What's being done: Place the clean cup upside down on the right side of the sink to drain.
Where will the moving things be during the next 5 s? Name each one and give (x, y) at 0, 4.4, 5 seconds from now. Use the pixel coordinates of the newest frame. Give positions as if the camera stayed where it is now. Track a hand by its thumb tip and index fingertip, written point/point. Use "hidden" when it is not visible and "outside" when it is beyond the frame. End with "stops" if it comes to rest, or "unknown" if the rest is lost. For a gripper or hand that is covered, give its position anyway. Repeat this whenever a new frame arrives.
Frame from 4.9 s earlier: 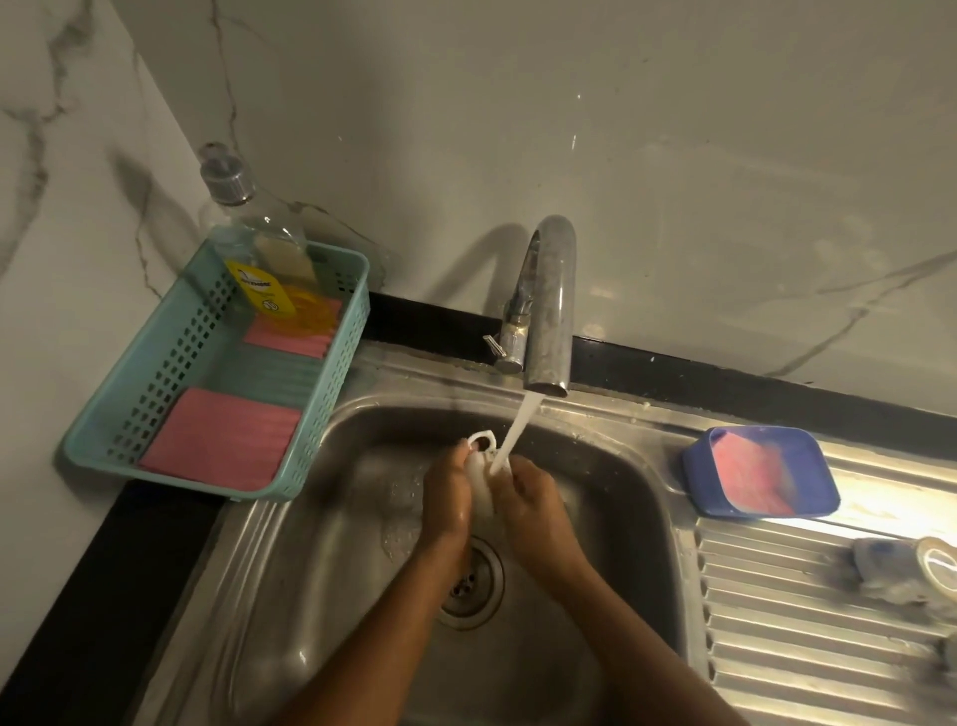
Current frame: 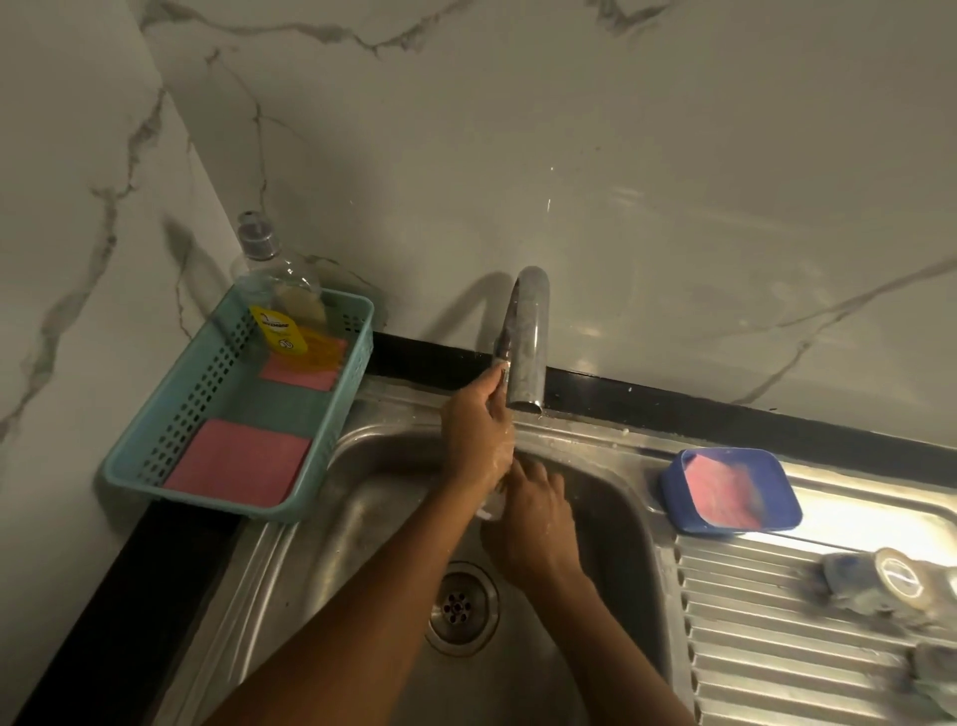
white floral cup: (492, 501) (831, 700) (881, 641)
left hand: (500, 397)/(498, 387) (836, 714)/(829, 696) (879, 666)/(875, 651)
right hand: (483, 524)/(500, 456) outside/(877, 690) (937, 693)/(937, 616)

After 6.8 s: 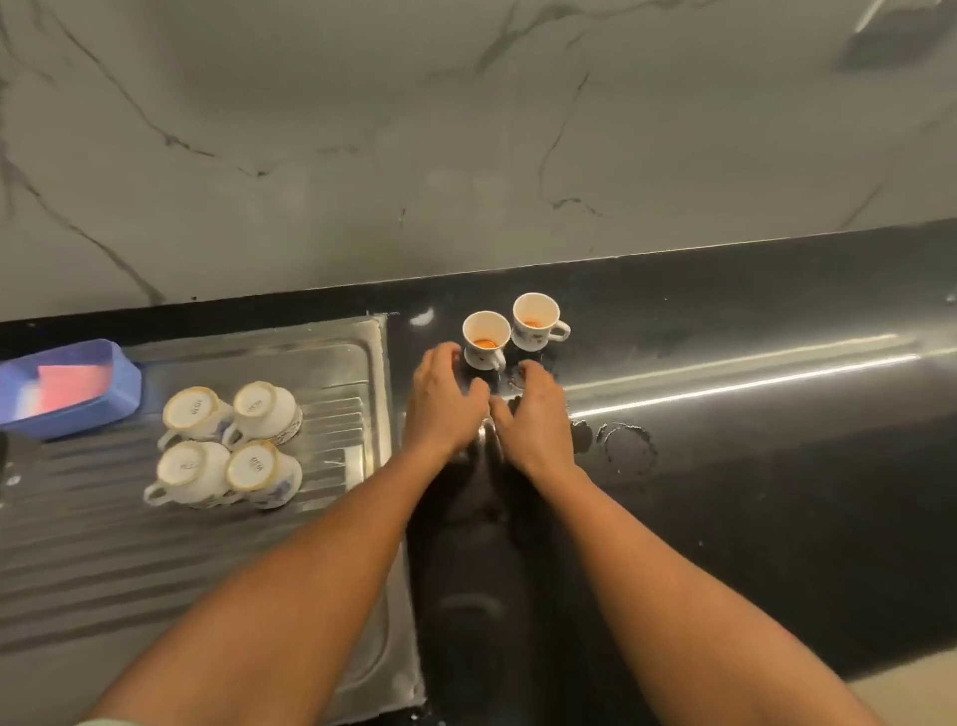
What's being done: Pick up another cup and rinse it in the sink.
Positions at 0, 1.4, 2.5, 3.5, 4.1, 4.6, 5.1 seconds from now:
white floral cup: (484, 340) (165, 623) outside outside outside outside outside
left hand: (478, 385)/(462, 352) (112, 659)/(131, 607) outside outside outside outside outside
right hand: (492, 399)/(516, 368) (103, 676)/(153, 593) outside outside outside outside outside

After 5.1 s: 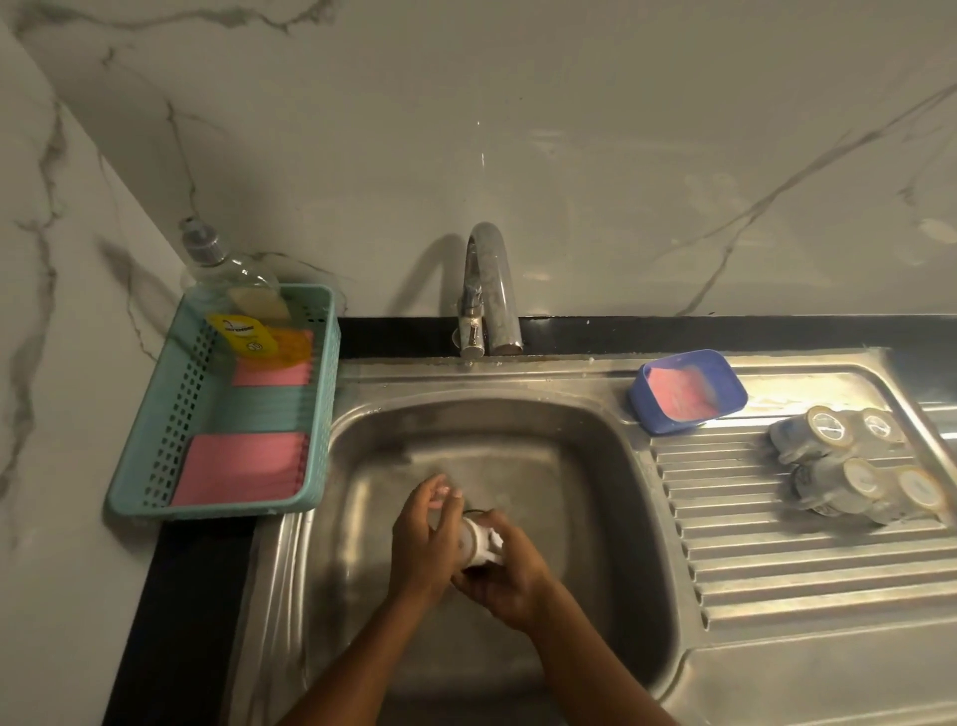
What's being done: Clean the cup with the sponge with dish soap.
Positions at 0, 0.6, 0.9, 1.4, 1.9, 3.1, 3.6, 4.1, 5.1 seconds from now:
white floral cup: (476, 542) (518, 492) (530, 496) (531, 502) (518, 501) (503, 498) (474, 502) (491, 491) (481, 497)
pink sponge: (680, 392) (680, 392) (658, 388) (670, 380) (717, 357) (601, 455) (509, 506) hidden hidden
left hand: (458, 493)/(445, 479) (525, 481)/(513, 473) (537, 485)/(526, 481) (536, 491)/(528, 484) (525, 489)/(517, 482) (503, 484)/(499, 480) (463, 484)/(472, 481) (477, 454)/(496, 481) (480, 474)/(488, 467)
right hand: (467, 526)/(449, 532) (643, 400)/(644, 407) (668, 406)/(668, 393) (666, 388)/(675, 378) (726, 345)/(714, 345) (600, 459)/(595, 448) (505, 523)/(483, 507) (496, 517)/(478, 500) (481, 517)/(455, 497)

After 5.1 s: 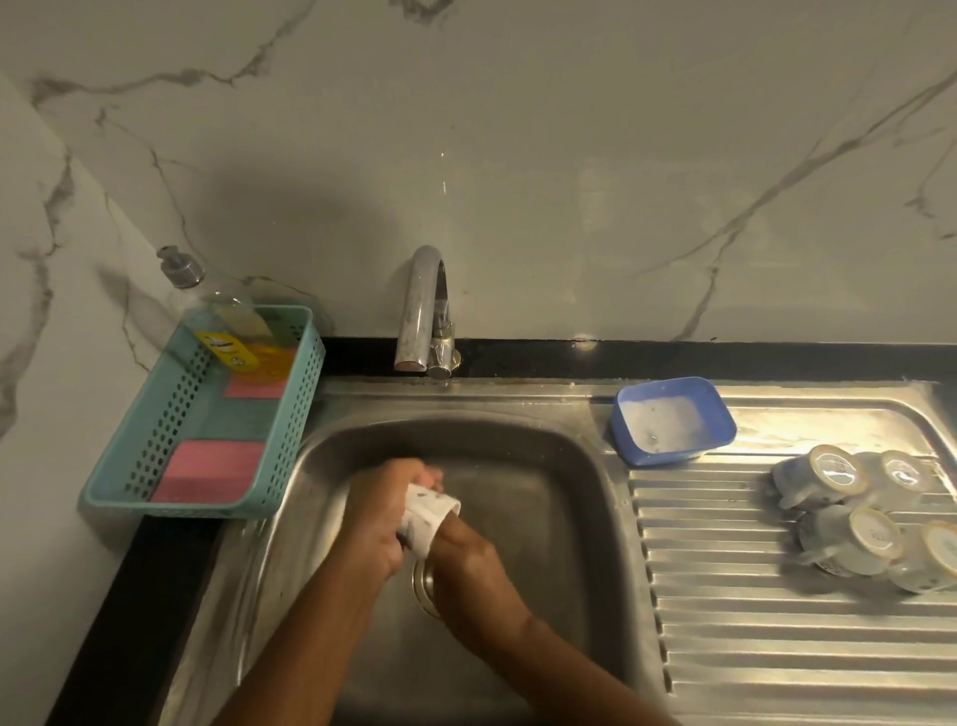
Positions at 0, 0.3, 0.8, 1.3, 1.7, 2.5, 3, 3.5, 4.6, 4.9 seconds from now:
white floral cup: (426, 518) (417, 491) (439, 521) (434, 509) (434, 519) (424, 518) (436, 528) (449, 518) (432, 505) (439, 517)
pink sponge: hidden (440, 496) (455, 515) hidden hidden (457, 520) (452, 509) (481, 505) (437, 471) (460, 480)
left hand: (427, 493)/(438, 487) (407, 457)/(428, 452) (437, 472)/(447, 472) (426, 480)/(451, 487) (435, 478)/(447, 495) (422, 443)/(426, 468) (434, 459)/(426, 478) (477, 491)/(470, 508) (417, 490)/(427, 512) (422, 489)/(438, 500)
right hand: (420, 537)/(397, 515) (416, 517)/(393, 495) (437, 531)/(415, 522) (438, 518)/(422, 517) (441, 557)/(419, 540) (450, 497)/(447, 493) (449, 504)/(447, 530) (485, 487)/(461, 521) (441, 477)/(421, 498) (458, 475)/(442, 510)

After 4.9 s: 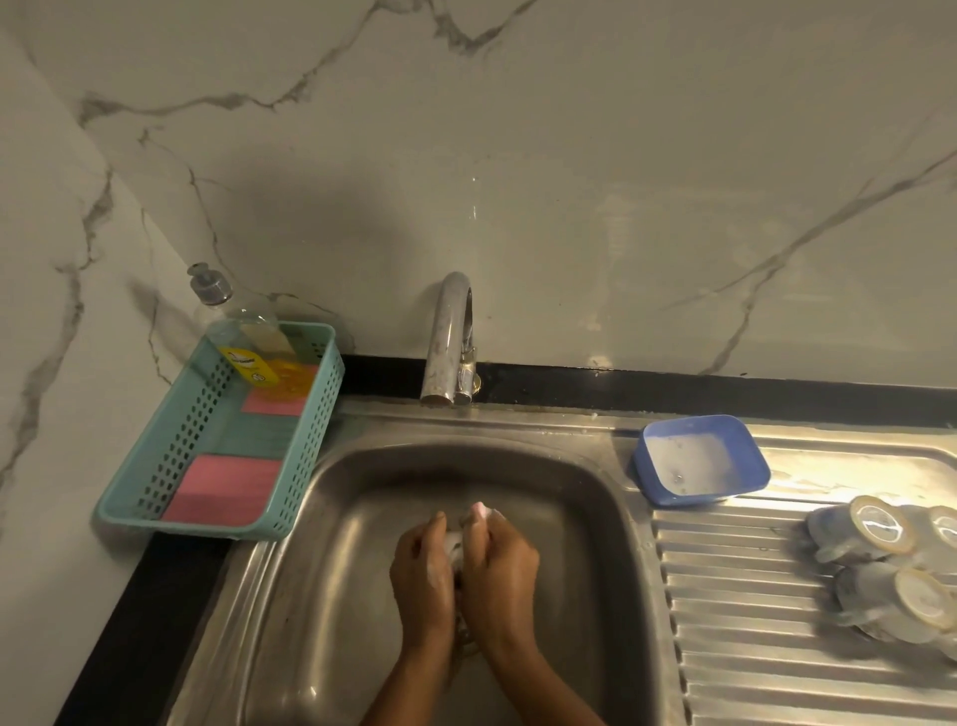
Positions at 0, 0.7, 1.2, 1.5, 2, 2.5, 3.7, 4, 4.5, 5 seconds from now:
white floral cup: (455, 549) (449, 537) (460, 525) (451, 531) (454, 548) (451, 544) (466, 533) (466, 545) (468, 536) (477, 547)
pink sponge: (478, 513) (453, 524) (464, 515) (457, 534) (493, 501) (484, 529) (488, 515) (490, 519) (496, 525) (505, 524)
left hand: (437, 519)/(454, 531) (418, 485)/(459, 522) (420, 481)/(444, 503) (442, 517)/(467, 512) (400, 503)/(440, 518) (426, 515)/(456, 523) (457, 500)/(487, 519) (462, 516)/(472, 518) (420, 489)/(461, 507) (470, 532)/(493, 514)
right hand: (477, 508)/(459, 544) (462, 519)/(438, 529) (465, 518)/(445, 518) (472, 521)/(462, 486) (487, 494)/(478, 537) (471, 524)/(450, 518) (485, 511)/(472, 493) (499, 511)/(468, 504) (511, 501)/(488, 481) (503, 504)/(477, 505)

